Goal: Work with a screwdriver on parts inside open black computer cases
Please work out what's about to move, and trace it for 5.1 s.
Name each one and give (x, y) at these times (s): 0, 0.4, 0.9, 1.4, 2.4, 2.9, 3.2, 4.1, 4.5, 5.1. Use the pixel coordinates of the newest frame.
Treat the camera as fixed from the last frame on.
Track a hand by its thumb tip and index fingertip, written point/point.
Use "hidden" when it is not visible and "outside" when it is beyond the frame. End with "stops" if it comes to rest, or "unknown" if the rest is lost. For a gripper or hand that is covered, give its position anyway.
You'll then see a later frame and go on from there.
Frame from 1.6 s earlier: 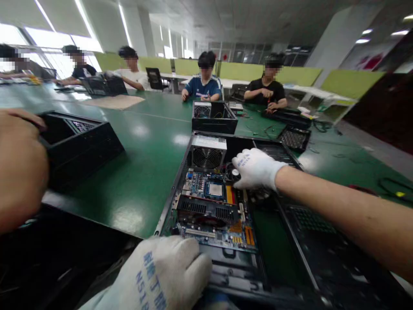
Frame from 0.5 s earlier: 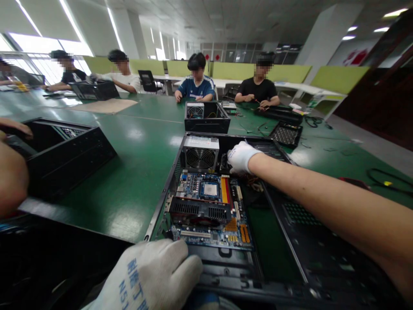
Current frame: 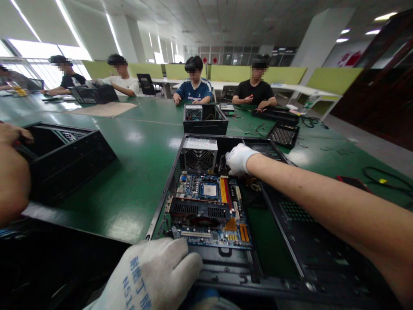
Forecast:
left hand: (203, 281)/(198, 270) (205, 285)/(198, 273) (205, 284)/(189, 273) (217, 189)/(215, 188) (211, 195)/(213, 186) (214, 195)/(209, 187) (210, 194)/(209, 187) stops
right hand: (230, 173)/(231, 165) (228, 175)/(228, 162) (231, 169)/(233, 155) (261, 164)/(254, 156) (262, 172)/(252, 159) stops

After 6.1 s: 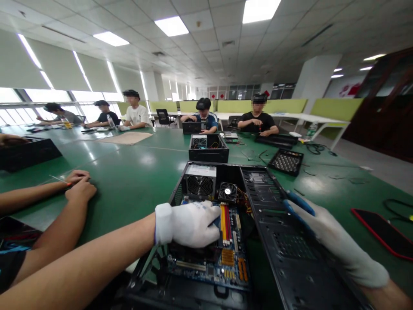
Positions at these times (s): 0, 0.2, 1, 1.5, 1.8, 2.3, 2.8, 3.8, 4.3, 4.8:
black computer case with blue motherboard: (229, 234) (225, 234) (123, 203) (94, 176) stops
black computer case with green motherboard: (208, 148) (208, 148) (208, 148) (208, 148) (207, 152) (207, 157) (212, 182) (226, 238) (229, 241) (231, 242)
teal-bladed CPU cooler fan: (201, 145) (201, 145) (201, 145) (201, 145) (201, 145) (201, 145) (201, 145) (201, 145) (213, 218) (215, 216)
left hand: (220, 229)/(218, 225) (211, 250)/(204, 254) unknown
right hand: (289, 205)/(279, 192) (277, 201)/(269, 193) (170, 179)/(177, 170) (191, 173)/(198, 162) (206, 159)/(211, 149) (209, 161)/(213, 156) (212, 192)/(220, 188) outside/(222, 294) (210, 240)/(219, 228) (216, 227)/(218, 227)

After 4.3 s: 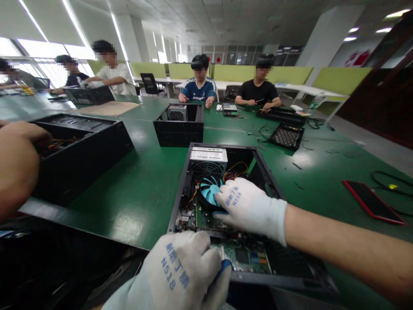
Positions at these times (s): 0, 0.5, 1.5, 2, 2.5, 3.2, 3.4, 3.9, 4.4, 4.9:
teal-bladed CPU cooler fan: (213, 192) (214, 191) (237, 169) (236, 170) (241, 172) (245, 171) stops
left hand: (221, 260)/(209, 278) (221, 260)/(209, 277) (223, 262)/(210, 273) (222, 262)/(209, 276) (219, 229)/(222, 224) (213, 205)/(218, 197) (218, 198)/(219, 194) (227, 193)/(221, 192) (216, 203)/(216, 192) (217, 203)/(218, 195)
right hand: (216, 215)/(224, 204) (221, 203)/(223, 203) (238, 176)/(242, 174) (236, 180)/(242, 174) (243, 168)/(249, 168) (243, 170)/(247, 169) stops

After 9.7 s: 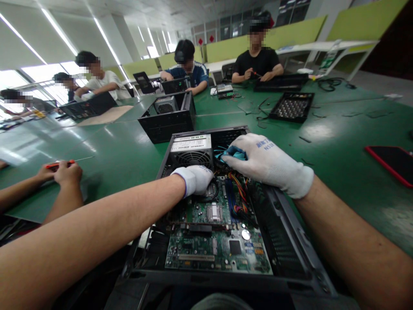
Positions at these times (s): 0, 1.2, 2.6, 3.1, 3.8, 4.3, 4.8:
black computer case with green motherboard: (221, 211) (221, 211) hidden (57, 170) stops
black computer case with dark motherboard: (168, 117) (168, 117) (168, 117) (168, 117) (166, 118) (174, 140) (193, 180)
teal-bladed CPU cooler fan: (234, 156) (233, 155) outside stops
left hand: (207, 194)/(208, 182) (210, 200)/(211, 181) (0, 162)/(37, 173) (179, 191)/(183, 190) (176, 189)/(177, 193) (168, 186)/(170, 189) (153, 194)/(152, 201)

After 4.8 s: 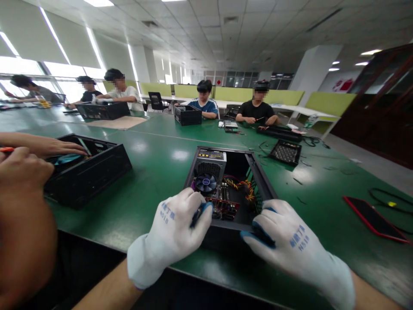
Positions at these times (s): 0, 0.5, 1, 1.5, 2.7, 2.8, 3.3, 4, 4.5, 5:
black computer case with dark motherboard: (226, 200) (243, 223) (246, 224) (249, 228) stops
dark blue-bladed CPU cooler fan: (205, 183) (205, 183) (205, 183) (208, 201) (245, 182) (248, 182) (259, 187) (263, 189) stops
left hand: (207, 205)/(202, 212) (234, 260)/(225, 267) (234, 259)/(226, 267) (231, 256)/(225, 265) (231, 257)/(225, 266) (230, 257)/(225, 264) (229, 212)/(227, 209) (212, 215)/(220, 203) (215, 210)/(218, 202) (213, 211)/(216, 205)
right hand: (246, 235)/(259, 234) (287, 302)/(290, 285) (233, 222)/(236, 209) (216, 210)/(217, 212) (238, 186)/(244, 184) (240, 186)/(246, 183) (250, 188)/(250, 184) stops

